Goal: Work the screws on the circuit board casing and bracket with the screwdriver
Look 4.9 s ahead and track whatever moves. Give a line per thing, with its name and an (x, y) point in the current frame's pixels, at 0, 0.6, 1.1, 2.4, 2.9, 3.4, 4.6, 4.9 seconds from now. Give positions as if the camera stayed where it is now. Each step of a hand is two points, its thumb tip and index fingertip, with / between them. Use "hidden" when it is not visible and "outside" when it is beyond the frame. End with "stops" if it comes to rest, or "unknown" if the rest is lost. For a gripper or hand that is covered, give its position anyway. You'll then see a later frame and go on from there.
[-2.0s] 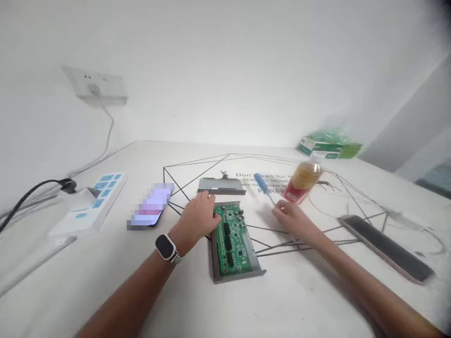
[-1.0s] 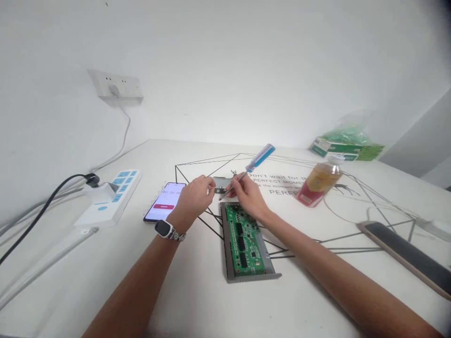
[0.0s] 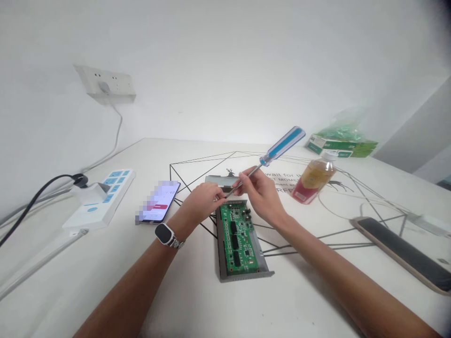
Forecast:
blue-handled screwdriver: (266, 161) (277, 157) (276, 152) (250, 163) (253, 162) (255, 163) (251, 160) (263, 167)
small screw: (225, 198) (229, 193) (237, 197) hidden hidden hidden hidden hidden
left hand: (227, 199)/(225, 203) (231, 197)/(230, 200) (241, 200)/(238, 205) (246, 199)/(243, 197) (250, 196)/(250, 200) (249, 192)/(253, 196) (253, 189)/(253, 195) (253, 191)/(256, 197)
right hand: (240, 174)/(239, 180) (250, 167)/(248, 175) (250, 169)/(249, 178) (238, 179)/(248, 189) (245, 181)/(243, 187) (245, 180)/(243, 184) (245, 173)/(246, 172) (247, 163)/(248, 164)

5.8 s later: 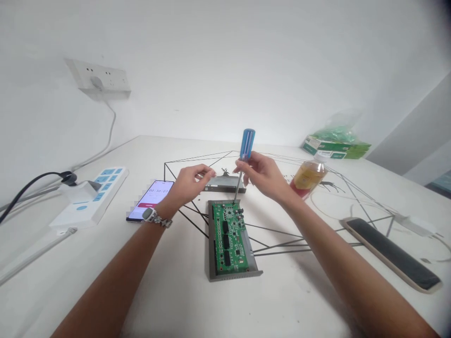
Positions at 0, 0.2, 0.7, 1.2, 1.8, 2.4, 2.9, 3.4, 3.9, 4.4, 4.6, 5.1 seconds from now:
blue-handled screwdriver: (243, 162) (251, 157) (227, 173) (239, 164) (247, 159) (250, 158) (251, 155) (251, 155) (230, 161) (228, 162) (225, 163) (224, 160)
small screw: hidden hidden (195, 195) (200, 190) (204, 186) (208, 187) (210, 189) (211, 190) (218, 197) hidden hidden hidden
left hand: (216, 173)/(217, 177) (203, 186)/(203, 187) (194, 189)/(197, 190) (203, 192)/(200, 196) (207, 189)/(205, 194) (211, 189)/(210, 195) (212, 193)/(209, 197) (213, 193)/(210, 198) (220, 197)/(220, 199) (221, 199)/(219, 199) (227, 195)/(219, 195) (225, 191)/(223, 189)
right hand: (237, 162)/(238, 167) (243, 154)/(243, 156) (225, 169)/(222, 173) (236, 157)/(235, 162) (245, 150)/(244, 156) (248, 148)/(247, 155) (247, 148)/(244, 156) (245, 149)/(243, 157) (222, 161)/(223, 167) (219, 162)/(221, 168) (215, 167)/(218, 169) (212, 180)/(223, 181)

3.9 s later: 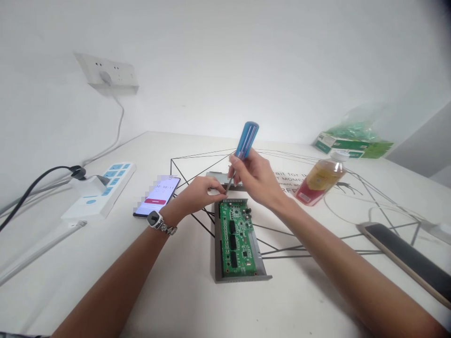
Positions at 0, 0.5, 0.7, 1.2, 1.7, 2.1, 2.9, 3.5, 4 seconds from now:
blue-handled screwdriver: (240, 158) (237, 159) (234, 160) (233, 156) (233, 159) (228, 158) (232, 160) (298, 162) (315, 183)
green circuit board in metal casing: (238, 239) (238, 239) (238, 239) (238, 239) (238, 239) (238, 239) (238, 239) (239, 240) (230, 282)
left hand: (227, 196)/(227, 197) (228, 197)/(226, 197) (235, 193)/(226, 193) (233, 189)/(230, 186) (234, 192)/(229, 196) (236, 192)/(234, 194) (233, 191)/(238, 193) (219, 264)/(231, 236) (272, 241)/(257, 248)
right hand: (231, 157)/(232, 164) (227, 158)/(229, 165) (223, 163)/(226, 166) (219, 177)/(231, 179) (220, 175)/(233, 184) (220, 175)/(226, 181) (225, 163)/(221, 163) (293, 153)/(282, 161) (313, 171)/(305, 178)

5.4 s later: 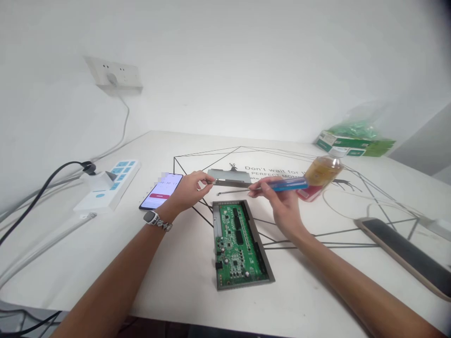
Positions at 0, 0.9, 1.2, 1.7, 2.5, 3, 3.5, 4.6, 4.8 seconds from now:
blue-handled screwdriver: (268, 187) (287, 187) (289, 186) (290, 185) (290, 182) (287, 170) (279, 168) (253, 160) (256, 161)
small screw: (218, 194) (224, 193) (225, 192) (227, 194) (225, 197) (243, 204) (241, 205) hidden hidden
left hand: (212, 185)/(216, 183) (225, 192)/(226, 191) (227, 196)/(225, 193) (227, 197)/(226, 196) (225, 199)/(231, 194) (239, 204)/(242, 198) (237, 202)/(239, 203) stops
right hand: (263, 184)/(260, 183) (285, 181)/(282, 181) (287, 180)/(285, 180) (289, 180)/(287, 181) (284, 178)/(280, 176) (276, 168)/(274, 174) (268, 167)/(268, 172) (238, 180)/(249, 187) (240, 180)/(237, 182)

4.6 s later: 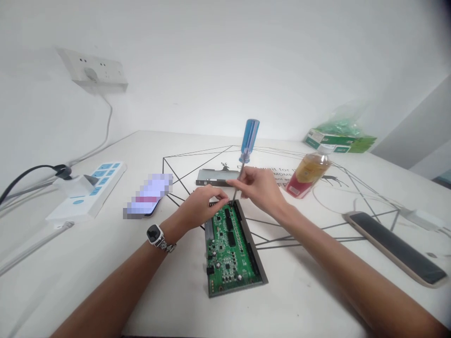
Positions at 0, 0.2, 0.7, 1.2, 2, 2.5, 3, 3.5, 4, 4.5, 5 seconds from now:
blue-handled screwdriver: (245, 160) (247, 160) (241, 162) (246, 164) (248, 160) (247, 160) (236, 166) (235, 168) (243, 162) (241, 162) (247, 150)
small screw: hidden hidden hidden hidden hidden hidden (198, 194) (195, 196) (201, 191) (202, 191) (216, 198)
left hand: (228, 200)/(229, 203) (229, 200)/(230, 204) (232, 201)/(234, 200) (242, 195)/(248, 200) (207, 172)/(208, 183) (198, 181)/(197, 186) (193, 186)/(195, 188) (195, 196)/(197, 190) (203, 194)/(200, 196) (202, 194)/(201, 196) (219, 201)/(218, 199)
right hand: (230, 180)/(241, 187) (231, 181)/(229, 183) (230, 181)/(241, 190) (236, 176)/(236, 181) (237, 155)/(245, 151) (234, 162)/(244, 160) (228, 163)/(232, 164) (229, 163)/(233, 165) (236, 157)/(241, 157) (232, 155)/(238, 158) (234, 145)/(241, 149)

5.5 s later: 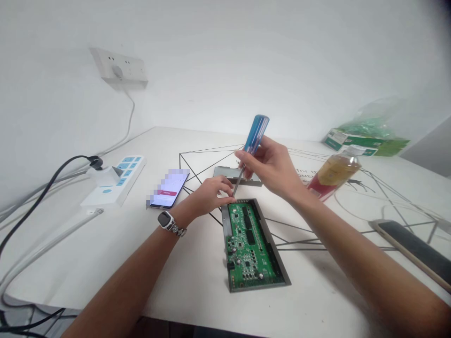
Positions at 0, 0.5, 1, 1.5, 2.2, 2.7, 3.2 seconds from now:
blue-handled screwdriver: (247, 155) (240, 156) stops
left hand: (237, 200)/(233, 201) (241, 192)/(236, 194) (243, 190)/(236, 186) (244, 192)/(240, 185) (242, 188)/(240, 197) (241, 187)/(244, 193) (242, 188)/(246, 191)
right hand: (236, 151)/(242, 155) (227, 164)/(231, 163) (228, 173)/(240, 176) (230, 172)/(241, 176) (226, 172)/(230, 172) (233, 161)/(226, 154) (233, 159)/(237, 157)

